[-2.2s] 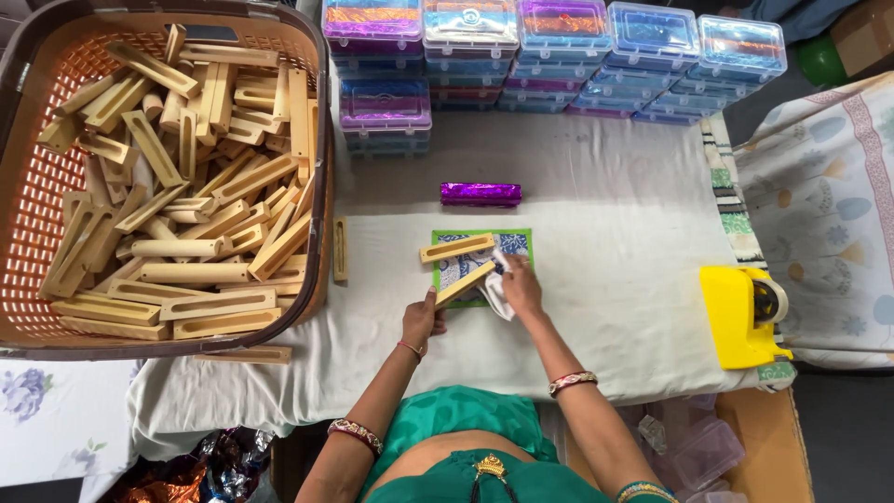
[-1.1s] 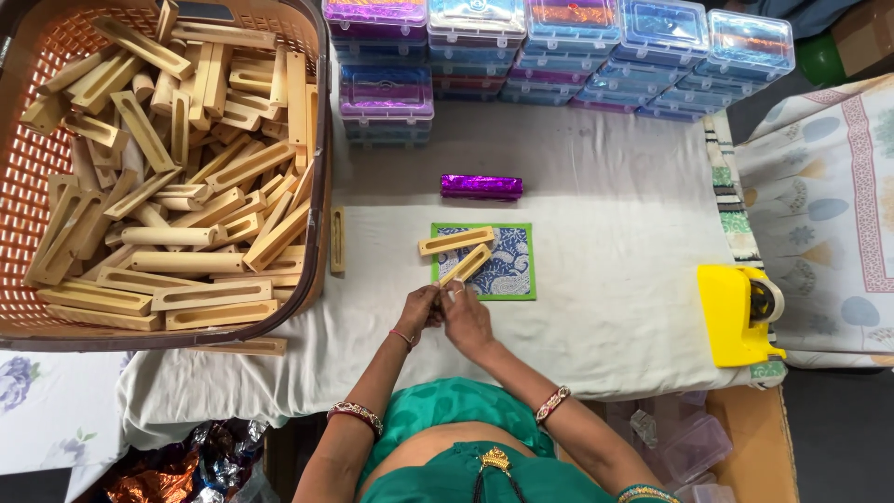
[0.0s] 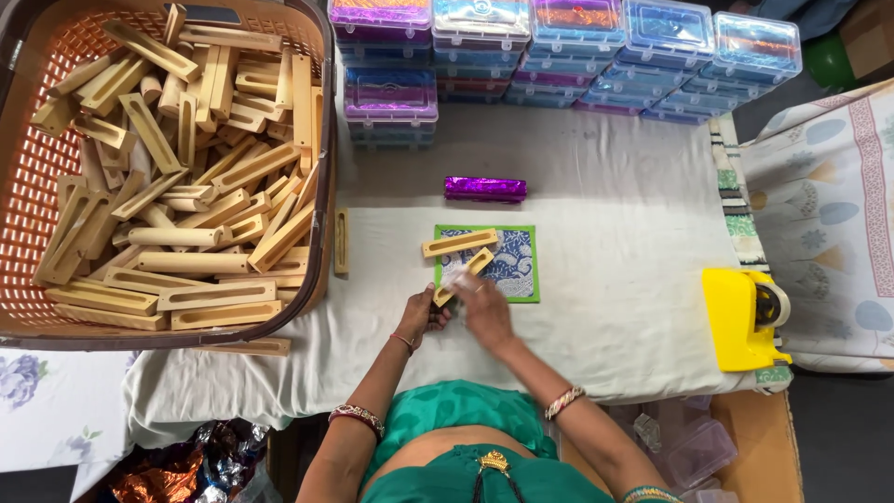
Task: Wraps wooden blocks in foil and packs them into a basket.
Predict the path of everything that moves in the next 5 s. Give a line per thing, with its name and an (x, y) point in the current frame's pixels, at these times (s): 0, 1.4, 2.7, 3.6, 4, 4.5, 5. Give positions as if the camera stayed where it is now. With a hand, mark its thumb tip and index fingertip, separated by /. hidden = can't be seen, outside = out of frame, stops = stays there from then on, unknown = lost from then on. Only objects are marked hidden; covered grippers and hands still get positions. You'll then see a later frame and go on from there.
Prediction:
white cloth: (455, 278) (486, 286) (479, 288) (473, 282) (477, 298) (483, 306) (485, 267)
left hand: (431, 282)/(444, 302) (432, 284)/(443, 301) (437, 280)/(439, 286) (453, 293)/(449, 274) (458, 293)/(453, 272) (475, 277)/(468, 254) (469, 274)/(456, 252)
right hand: (467, 302)/(451, 282) (491, 282)/(488, 253) (484, 283)/(483, 253) (478, 293)/(472, 259) (486, 280)/(484, 249) (491, 290)/(498, 276) (483, 281)/(474, 271)

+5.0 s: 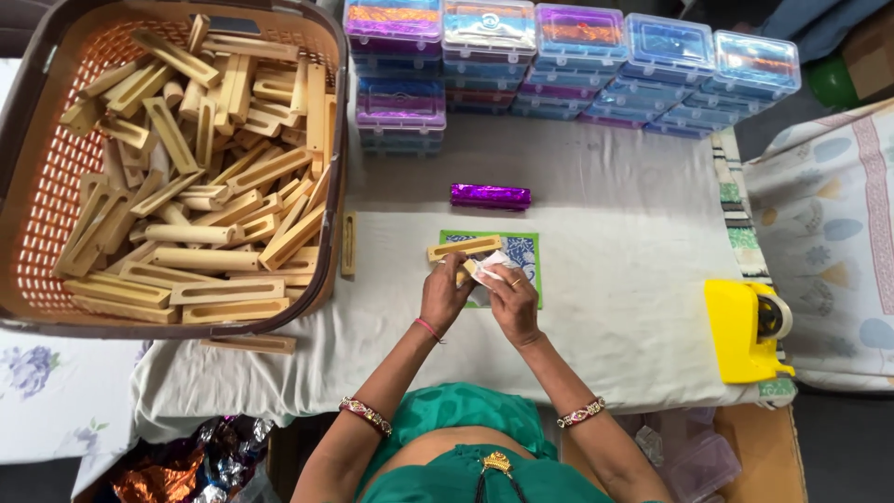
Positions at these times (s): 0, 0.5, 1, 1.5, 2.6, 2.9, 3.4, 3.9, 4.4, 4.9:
slotted wooden block: (468, 270) (443, 266) (462, 283) (472, 285) (465, 286) (464, 287) (467, 288) (478, 278) (476, 280) (476, 273)
white cloth: (492, 271) (474, 273) (480, 300) (451, 319) (486, 291) (479, 295) (491, 285) (463, 307) (475, 294) (484, 307)
left hand: (475, 278)/(464, 257) (450, 261)/(450, 262) (433, 271)/(438, 282) (437, 272)/(449, 280) (440, 286)/(448, 288) (438, 289)/(451, 292) (437, 294)/(452, 306) (456, 300)/(457, 278) (463, 279)/(461, 291) (467, 277)/(457, 265)
right hand: (489, 286)/(480, 275) (467, 293)/(461, 266) (487, 291)/(492, 271) (459, 309)/(450, 287) (503, 289)/(489, 270) (490, 294)/(484, 267) (502, 285)/(492, 261) (476, 301)/(464, 282) (488, 298)/(477, 273) (505, 292)/(505, 266)

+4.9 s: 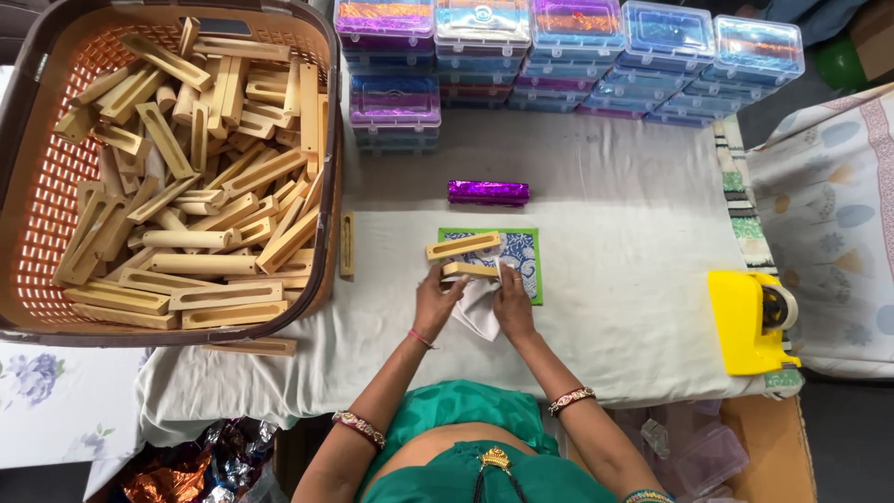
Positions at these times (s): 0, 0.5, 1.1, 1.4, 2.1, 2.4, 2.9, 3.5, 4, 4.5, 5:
slotted wooden block: (471, 270) (480, 270) (465, 274) (460, 288) (456, 284) (471, 287) (379, 281) stops
slotted wooden block: (462, 246) (462, 246) (462, 246) (462, 246) (462, 246) (462, 246) (462, 246) (485, 260) (498, 284) (501, 282) (506, 277)
white cloth: (481, 303) (502, 300) (488, 294) (476, 319) (471, 298) (484, 308) (533, 298) (537, 299) (509, 283) (526, 277) (480, 286)
left hand: (462, 274)/(452, 262) (486, 284)/(478, 264) (472, 289)/(463, 258) (449, 290)/(439, 274) (453, 293)/(447, 274) (442, 288)/(447, 284) (391, 317)/(381, 303) (461, 283)/(461, 266) (472, 304)/(471, 288) (470, 303)/(468, 288) (465, 302)/(465, 286)
right hand: (501, 288)/(501, 262) (522, 284)/(513, 264) (493, 292)/(490, 270) (493, 310)/(483, 290) (475, 296)/(468, 266) (500, 288)/(498, 268) (532, 306)/(556, 280) (539, 309)/(540, 293) (504, 300)/(510, 281) (532, 283)/(526, 277) (482, 294)/(480, 284)

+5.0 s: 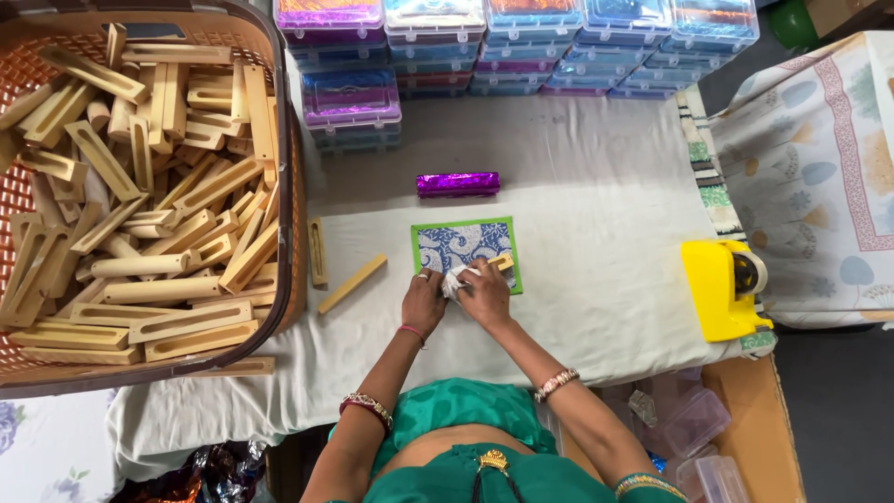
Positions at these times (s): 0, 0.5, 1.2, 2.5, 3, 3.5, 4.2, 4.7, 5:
slotted wooden block: (483, 270) (471, 276) (464, 259) (455, 258) (454, 258) (454, 252) (448, 260) (452, 252) (464, 253)
white cloth: (458, 281) (489, 255) (463, 267) (464, 256) (445, 275) (442, 286) (476, 247) (490, 261) (495, 255)
left hand: (445, 297)/(444, 281) (449, 298)/(443, 280) (440, 287)/(441, 270) (439, 290)/(435, 268) (439, 288)/(434, 271) (430, 277)/(438, 293) (429, 277)/(438, 293) (440, 266)/(429, 246) (470, 265)/(464, 243)
right hand: (461, 289)/(458, 279) (492, 278)/(492, 252) (473, 286)/(463, 261) (457, 267)/(453, 251) (449, 279)/(437, 266) (445, 286)/(433, 270) (468, 227)/(480, 232) (487, 238)/(499, 246) (494, 240)/(499, 251)

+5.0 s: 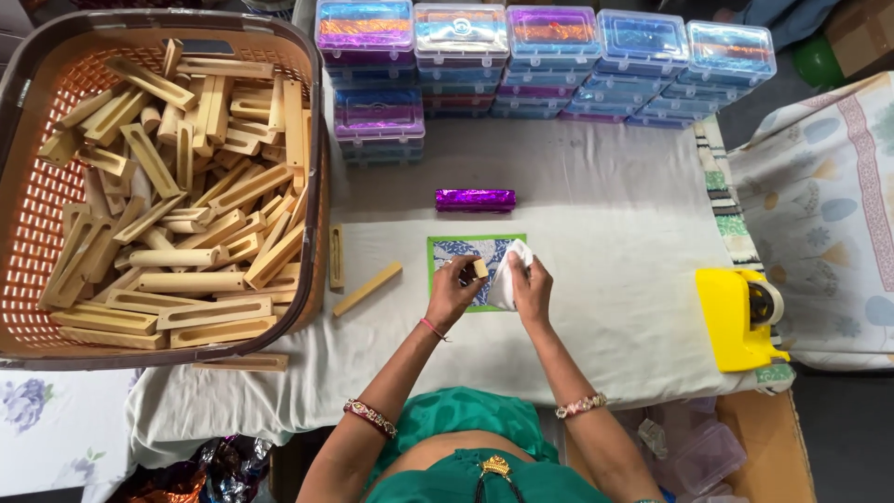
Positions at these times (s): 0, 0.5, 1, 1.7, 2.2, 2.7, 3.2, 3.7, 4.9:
slotted wooden block: (479, 268) (465, 276) (457, 290) (461, 292) (457, 289) (458, 286) (463, 286) (466, 290) hidden
white cloth: (508, 272) (483, 268) (489, 289) (487, 261) (489, 261) (486, 277) (487, 276) (489, 278) (461, 283)
left hand: (483, 280)/(479, 259) (470, 285)/(474, 263) (442, 301)/(439, 281) (441, 309)/(433, 268) (445, 303)/(425, 284) (452, 301)/(445, 281) (452, 302)/(446, 281) (452, 308)/(449, 286) (460, 297)/(452, 263)
right hand: (508, 258)/(512, 269) (474, 256)/(480, 253) (485, 275)/(497, 279) (480, 266)/(493, 260) (484, 263)/(499, 256) (481, 273)/(486, 265) (481, 275)/(494, 266) (482, 277)/(492, 267) (460, 288)/(468, 271)

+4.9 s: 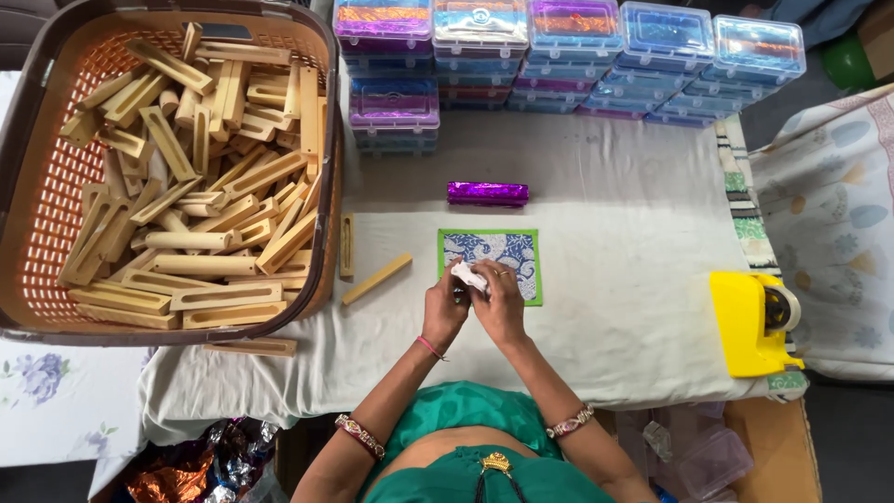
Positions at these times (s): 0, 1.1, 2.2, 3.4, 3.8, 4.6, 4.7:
white cloth: (469, 277) (473, 284) (492, 277) (504, 272) (490, 266) (497, 267) (501, 272)
left hand: (468, 292)/(462, 256) (452, 300)/(446, 280) (451, 305)/(444, 287) (450, 294)/(451, 296) (459, 300)/(459, 291) (457, 295)/(452, 277) (456, 296)/(450, 277)
right hand: (469, 282)/(478, 265) (478, 302)/(473, 280) (503, 285)/(491, 274) (491, 267)/(505, 265) (489, 287)/(493, 262) (496, 272)/(506, 252) (499, 273)/(511, 257)

